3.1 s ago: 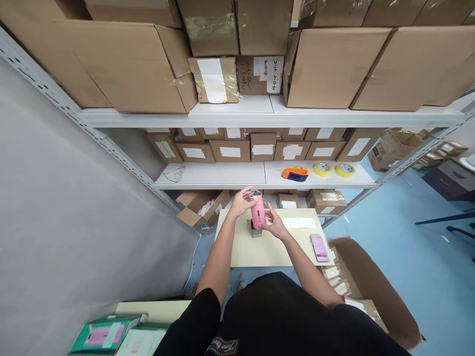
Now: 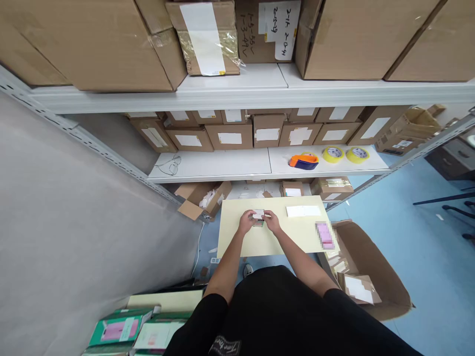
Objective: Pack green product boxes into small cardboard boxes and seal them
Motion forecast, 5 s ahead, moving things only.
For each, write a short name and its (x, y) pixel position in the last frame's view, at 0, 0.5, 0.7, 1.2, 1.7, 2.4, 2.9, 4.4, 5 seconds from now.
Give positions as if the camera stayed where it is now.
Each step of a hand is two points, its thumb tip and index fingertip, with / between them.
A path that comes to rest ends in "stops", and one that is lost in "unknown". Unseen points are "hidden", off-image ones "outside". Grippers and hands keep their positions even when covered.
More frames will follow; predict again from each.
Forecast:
green product box: (258, 216) (258, 217) (253, 213) (229, 206) (233, 209) stops
orange and blue tape dispenser: (304, 161) (304, 161) (304, 161) (304, 161) (304, 161) (296, 160) (295, 162) (299, 229) (307, 230)
left hand: (256, 220)/(255, 215) (255, 219)/(253, 212) (249, 215)/(250, 210) (223, 208)/(223, 202) (249, 198)/(248, 190) (290, 188)/(288, 181) (271, 194)/(269, 188) (269, 239)/(267, 233) (252, 271)/(247, 261)
right hand: (262, 215)/(262, 212) (261, 217)/(262, 213) (255, 215)/(255, 211) (226, 207)/(228, 203) (266, 203)/(266, 195) (302, 165)/(302, 155) (301, 169)/(302, 162) (304, 230)/(304, 226) (280, 231)/(275, 221)

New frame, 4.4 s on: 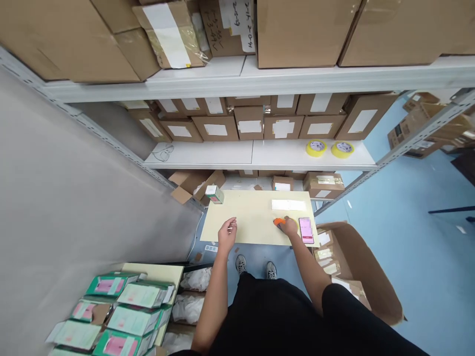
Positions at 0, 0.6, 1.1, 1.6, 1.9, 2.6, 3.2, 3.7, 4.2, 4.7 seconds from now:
left hand: (235, 223)/(236, 218) (212, 249)/(210, 240) (153, 320)/(148, 307) outside outside outside outside unknown
right hand: (280, 223)/(282, 219) (248, 218)/(247, 209) (196, 267)/(192, 253) outside outside outside outside outside outside outside

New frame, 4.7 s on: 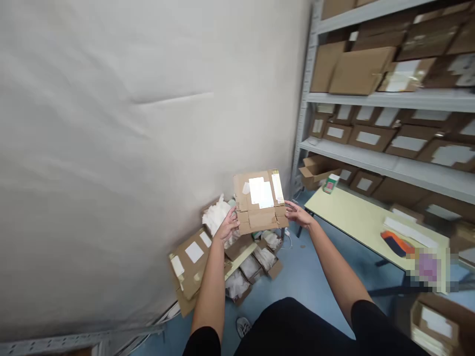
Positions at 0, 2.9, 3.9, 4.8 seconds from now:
small cardboard box with white label: (260, 201) (359, 195) (354, 196) (354, 196)
left hand: (240, 223)/(235, 205) (354, 184)/(353, 177) (346, 188)/(345, 185) (345, 184)/(346, 186)
right hand: (286, 216)/(282, 203) (372, 208)/(369, 210) (365, 200)/(369, 195) (371, 202)/(376, 205)

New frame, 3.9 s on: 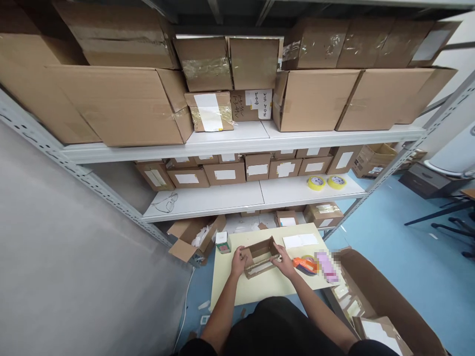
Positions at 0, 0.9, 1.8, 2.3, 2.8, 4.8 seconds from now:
orange and blue tape dispenser: (306, 265) (306, 265) (306, 265) (306, 265) (306, 265) (271, 255)
left hand: (248, 254)/(245, 246) (245, 253)/(246, 249) (249, 259)/(248, 254) (249, 253)/(250, 250) (249, 249)/(248, 248) (255, 243)/(257, 249)
right hand: (272, 258)/(271, 246) (277, 254)/(281, 250) unknown

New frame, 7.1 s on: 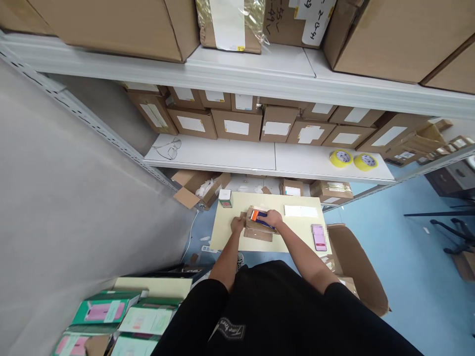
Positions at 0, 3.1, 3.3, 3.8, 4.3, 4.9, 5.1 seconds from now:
orange and blue tape dispenser: (260, 217) (302, 235) stops
small cardboard box with white label: (258, 226) (267, 218) (269, 212) (269, 217) (269, 220) (264, 225) (263, 230)
left hand: (246, 214)/(246, 217) (253, 223)/(253, 215) (254, 225)/(252, 215) (245, 223)/(240, 213) (263, 232)/(262, 227) (254, 242)/(256, 240) (253, 249)/(256, 246)
right hand: (256, 217)/(266, 219) (281, 224)/(280, 216) (283, 228)/(282, 218) (290, 229)/(291, 217) (276, 239)/(280, 220) (274, 231)/(275, 215) (273, 232)/(273, 216)

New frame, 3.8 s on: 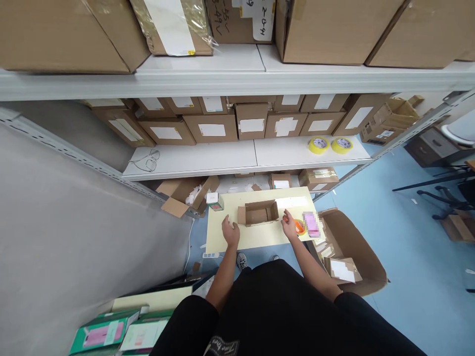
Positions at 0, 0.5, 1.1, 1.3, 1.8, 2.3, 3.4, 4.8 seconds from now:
small cardboard box with white label: (260, 213) (261, 215) (257, 221) (256, 226) (266, 239) (247, 301) outside outside
left hand: (236, 222)/(231, 213) (256, 228)/(254, 224) (248, 239)/(250, 237) (248, 246)/(250, 243) (264, 260)/(265, 254) (253, 334)/(251, 329) outside outside
right hand: (281, 220)/(281, 209) (269, 232)/(271, 214) (267, 225)/(266, 209) (266, 226)/(264, 211) (271, 229)/(267, 220) (248, 274)/(240, 264) outside outside

